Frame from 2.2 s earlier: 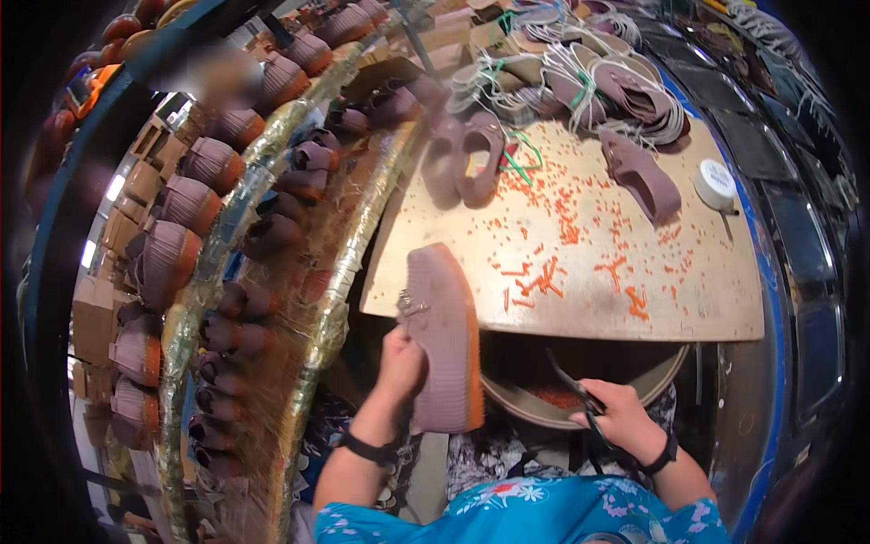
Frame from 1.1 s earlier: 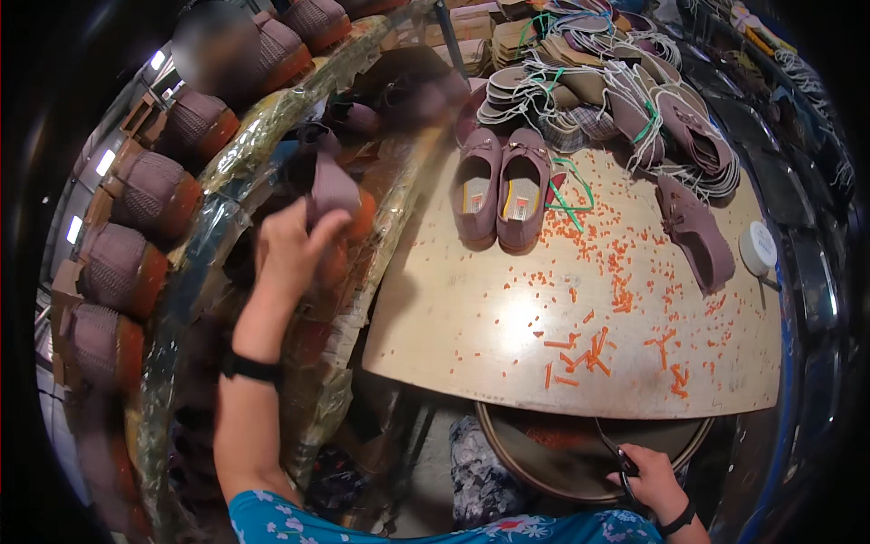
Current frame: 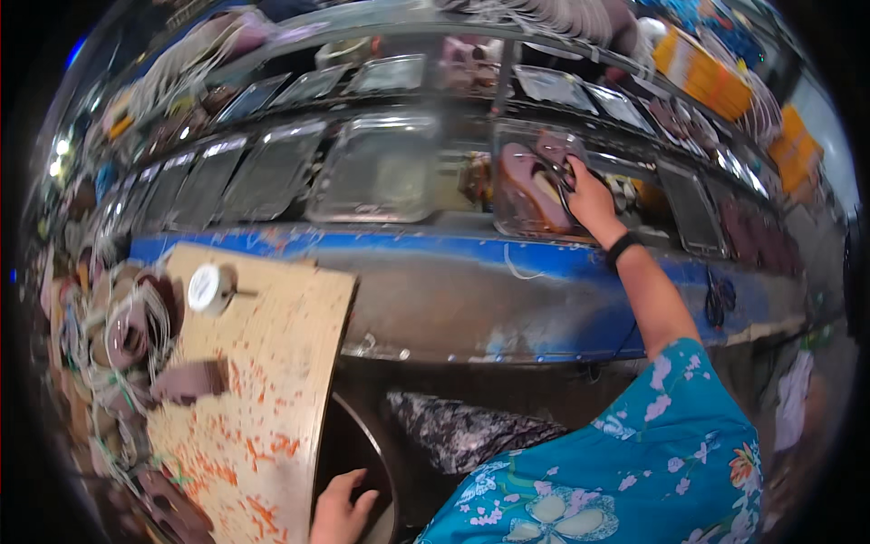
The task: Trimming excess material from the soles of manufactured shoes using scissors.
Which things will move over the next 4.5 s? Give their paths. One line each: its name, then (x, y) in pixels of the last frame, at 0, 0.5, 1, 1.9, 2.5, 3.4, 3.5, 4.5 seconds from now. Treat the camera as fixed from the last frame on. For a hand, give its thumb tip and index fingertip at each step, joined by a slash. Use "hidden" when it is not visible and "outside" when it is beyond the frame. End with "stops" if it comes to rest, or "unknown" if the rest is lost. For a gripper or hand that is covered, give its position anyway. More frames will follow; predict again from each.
black-handled scissors: (560, 177) (558, 208) (491, 183) (321, 474) (364, 501) (373, 528) (374, 524) outside
pair of mauve orange-soled shoes: (542, 180) (543, 161) (460, 214) outside outside outside outside outside
left hand: (374, 493)/(364, 473) (425, 447)/(411, 429) (419, 459)/(412, 441) outside/(327, 536) outside outside outside outside
right hand: (572, 186)/(569, 157) (563, 225)/(549, 193) (496, 195)/(487, 150) (355, 491)/(315, 468) (372, 519)/(349, 505) outside/(364, 527) (393, 541)/(366, 523) outside

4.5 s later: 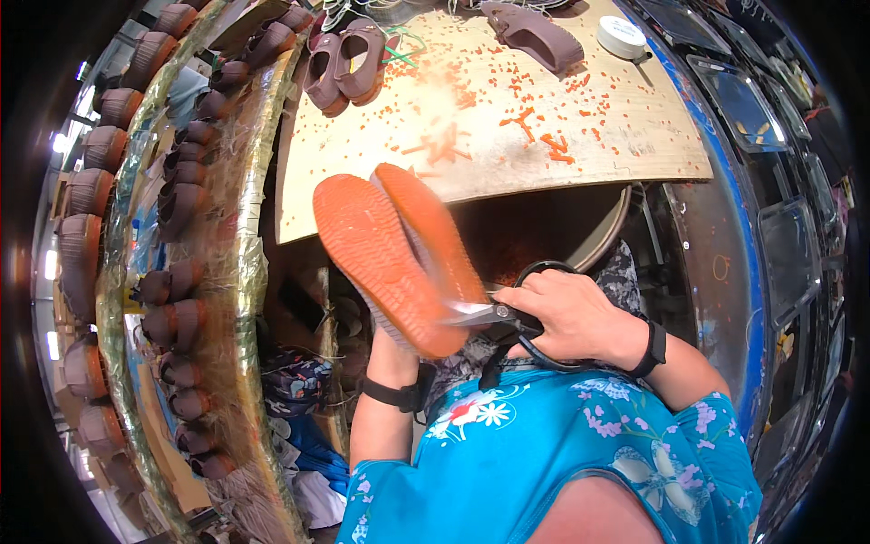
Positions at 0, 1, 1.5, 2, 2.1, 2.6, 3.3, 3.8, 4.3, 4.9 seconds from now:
black-handled scissors: (506, 316) (578, 280) (612, 277) (643, 275) (693, 316) (746, 515) (755, 500) (831, 364) (430, 287) (587, 255)
pair of mauve orange-soled shoes: (401, 261) (415, 233) (218, 106) hidden hidden hidden hidden hidden hidden hidden
pair of mauve orange-soled shoes: hidden hidden hidden hidden (794, 482) (772, 495) (765, 493) hidden (489, 221) (450, 251)
left hand: (396, 240)/(425, 231) (439, 307)/(414, 297) (225, 124)/(224, 131) (264, 87)/(262, 80) (372, 122)/(385, 100) (568, 278)/(584, 250) (536, 240)/(541, 229) (656, 248)/(660, 235) (405, 254)/(411, 252) (435, 252)/(446, 246)
right hand: (518, 348)/(507, 295) (576, 306)/(583, 277) (601, 297)/(613, 262) (626, 279)/(645, 261) (678, 315)/(692, 307) (739, 519)/(747, 523) (743, 513)/(746, 513) (822, 370)/(837, 370) (445, 300)/(434, 270) (576, 276)/(576, 245)

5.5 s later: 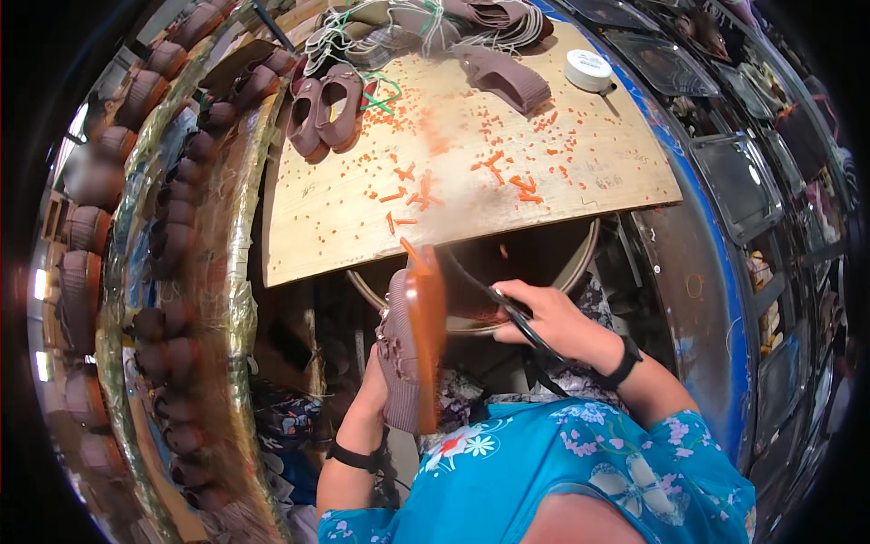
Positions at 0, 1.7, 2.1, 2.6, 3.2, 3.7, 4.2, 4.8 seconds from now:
black-handled scissors: (508, 306) (497, 267) (506, 243) (750, 357) (750, 520) (743, 525) (800, 462) (414, 333)
pair of mauve orange-soled shoes: (415, 340) (272, 238) hidden hidden hidden hidden hidden hidden
pair of mauve orange-soled shoes: hidden hidden hidden hidden (761, 500) (749, 503) (804, 437) (431, 263)
left hand: (401, 335)/(424, 331) (293, 250)/(305, 250) (315, 106)/(317, 105) (495, 305)/(511, 278) (492, 290)/(484, 266) (495, 294)/(486, 281) (549, 294)/(545, 260) (408, 298)/(385, 282)
right hand: (497, 335)/(495, 293) (496, 300)/(485, 273) (492, 261)/(494, 238) (740, 367)/(754, 348) (743, 533)/(754, 530) (733, 535)/(742, 535) (788, 475)/(807, 461) (434, 352)/(421, 307)

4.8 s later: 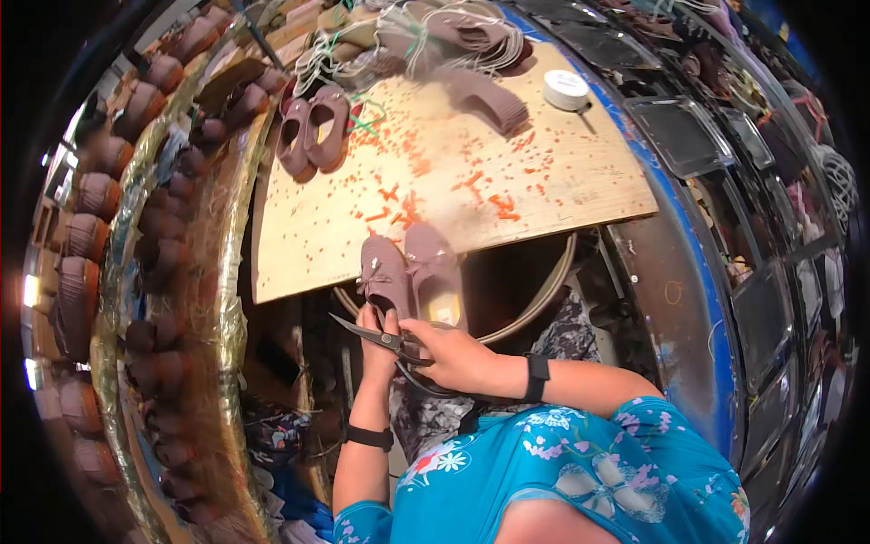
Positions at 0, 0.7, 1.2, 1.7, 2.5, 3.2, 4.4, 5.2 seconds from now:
black-handled scissors: (397, 345) (481, 309) (462, 307) (482, 317) (476, 342) (471, 352) (511, 328) (439, 397)
pair of mauve orange-soled shoes: (412, 279) (364, 329) (377, 342) (410, 343) (370, 311) (352, 301) outside outside
left hand: (391, 314)/(369, 299) (353, 328)/(367, 314) (379, 349)/(390, 338) (396, 353)/(403, 344) (351, 326)/(374, 301) (359, 312)/(371, 300) outside outside
right hand: (416, 364)/(403, 320) (472, 336)/(472, 301) (456, 333)/(458, 300) (475, 343)/(472, 308) (487, 365)/(486, 337) (477, 375)/(467, 343) (507, 360)/(499, 324) (435, 431)/(436, 380)

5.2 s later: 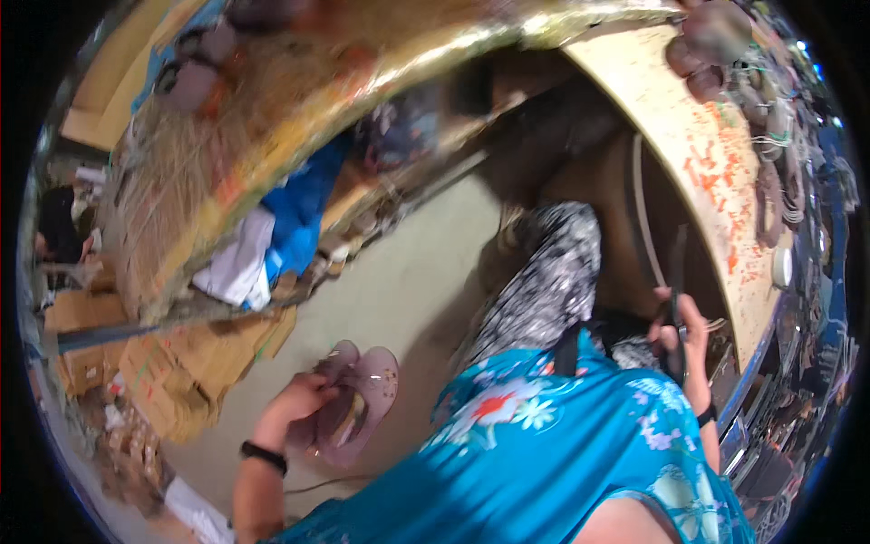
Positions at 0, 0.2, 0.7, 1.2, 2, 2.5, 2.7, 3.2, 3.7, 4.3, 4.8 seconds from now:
black-handled scissors: (676, 310) (673, 307) (704, 311) (719, 254) (633, 514) outside outside outside (742, 439) (718, 326) (706, 330)
pair of mauve orange-soled shoes: (348, 401) (351, 299) (679, 24) hidden hidden hidden hidden hidden hidden hidden hidden
pair of mauve orange-soled shoes: hidden hidden hidden hidden outside outside outside outside (784, 469) (773, 281) (756, 251)
left hand: (333, 394)/(326, 393) (351, 289)/(357, 295) (677, 6)/(659, 4) outside (711, 364)/(713, 359) (699, 395)/(701, 392) (689, 416)/(688, 409) (685, 428)/(684, 424) (743, 398)/(739, 383) (701, 239)/(686, 219) (704, 232)/(698, 234)
right hand: (659, 331)/(659, 293) (656, 329)/(662, 295) (692, 320)/(697, 300) (723, 251)/(710, 251) (631, 504)/(641, 509) outside outside outside (725, 447)/(749, 447) (706, 326)/(720, 308) (703, 332)/(706, 315)

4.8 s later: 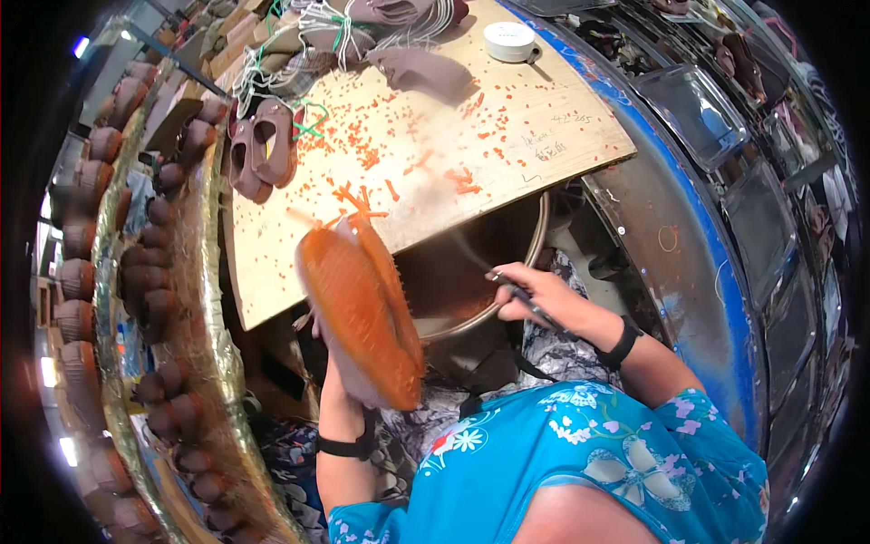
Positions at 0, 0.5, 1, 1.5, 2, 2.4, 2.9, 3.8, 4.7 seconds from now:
black-handled scissors: (508, 286) (455, 296) (475, 321) (451, 342) (446, 354) (446, 366) (457, 284) (485, 228) (723, 299)
pair of mauve orange-soled shoes: (362, 310) (363, 357) (371, 362) (314, 343) (312, 352) (320, 353) (201, 315) hidden hidden
left hand: (377, 300)/(387, 291) (365, 338)/(387, 329) (359, 352)/(380, 340) (307, 342)/(328, 307) (314, 344)/(331, 310) (323, 337)/(344, 319) (216, 325)/(225, 319) (169, 222)/(168, 207) (549, 203)/(550, 190)
right hand: (503, 301)/(495, 275) (452, 327)/(448, 286) (470, 351)/(466, 311) (469, 375)/(454, 333) (465, 386)/(447, 346) (459, 388)/(447, 356) (464, 309)/(452, 285) (477, 242)/(486, 241) (724, 321)/(735, 293)

